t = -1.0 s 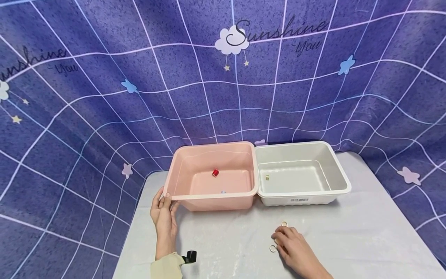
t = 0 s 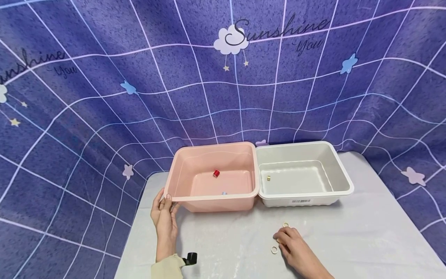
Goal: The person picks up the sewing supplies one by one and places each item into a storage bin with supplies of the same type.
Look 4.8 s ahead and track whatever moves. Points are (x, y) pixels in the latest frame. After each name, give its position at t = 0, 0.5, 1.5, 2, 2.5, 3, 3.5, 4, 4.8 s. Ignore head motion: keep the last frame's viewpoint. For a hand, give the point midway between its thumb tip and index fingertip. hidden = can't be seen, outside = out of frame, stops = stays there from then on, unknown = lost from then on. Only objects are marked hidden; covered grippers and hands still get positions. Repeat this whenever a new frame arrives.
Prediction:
right hand: (271, 241) (270, 239) (259, 225) (259, 225) (260, 223) (256, 218) stops

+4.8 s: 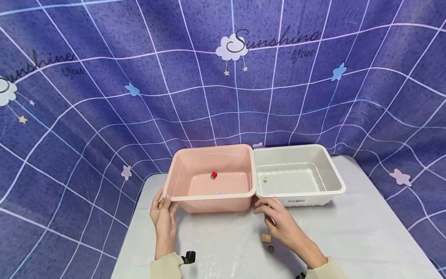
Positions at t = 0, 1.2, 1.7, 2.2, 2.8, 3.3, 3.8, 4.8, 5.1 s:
right hand: (256, 214) (246, 204) (241, 193) (237, 187) (236, 182) (237, 183) (237, 185) (237, 199) (237, 211)

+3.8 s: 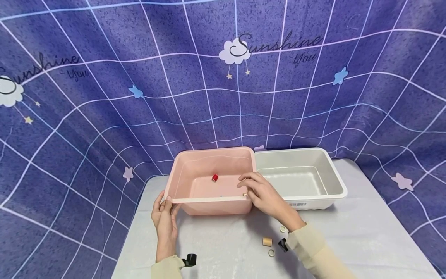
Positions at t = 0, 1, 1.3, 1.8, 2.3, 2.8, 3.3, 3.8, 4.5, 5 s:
right hand: (239, 188) (239, 202) (239, 214) (241, 223) (245, 232) (249, 239) (249, 242) (250, 246) (253, 236) (244, 226)

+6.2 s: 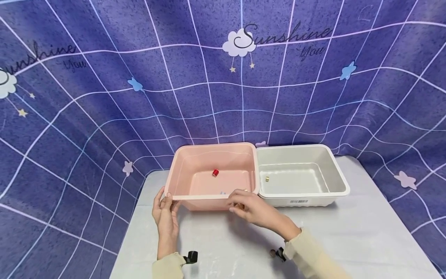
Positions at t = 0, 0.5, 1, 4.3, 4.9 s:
yellow thread spool: (239, 206) (239, 185) (236, 163) (191, 193) (191, 193)
right hand: (223, 208) (224, 186) (222, 166) unknown

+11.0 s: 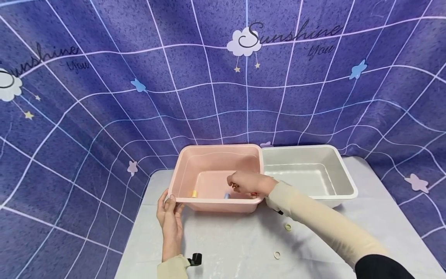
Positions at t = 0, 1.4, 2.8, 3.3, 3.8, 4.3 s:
gold thimble ring: (235, 185) (253, 168) (321, 175) stops
right hand: (229, 189) (245, 170) (264, 171) (265, 185) (266, 197) (268, 205)

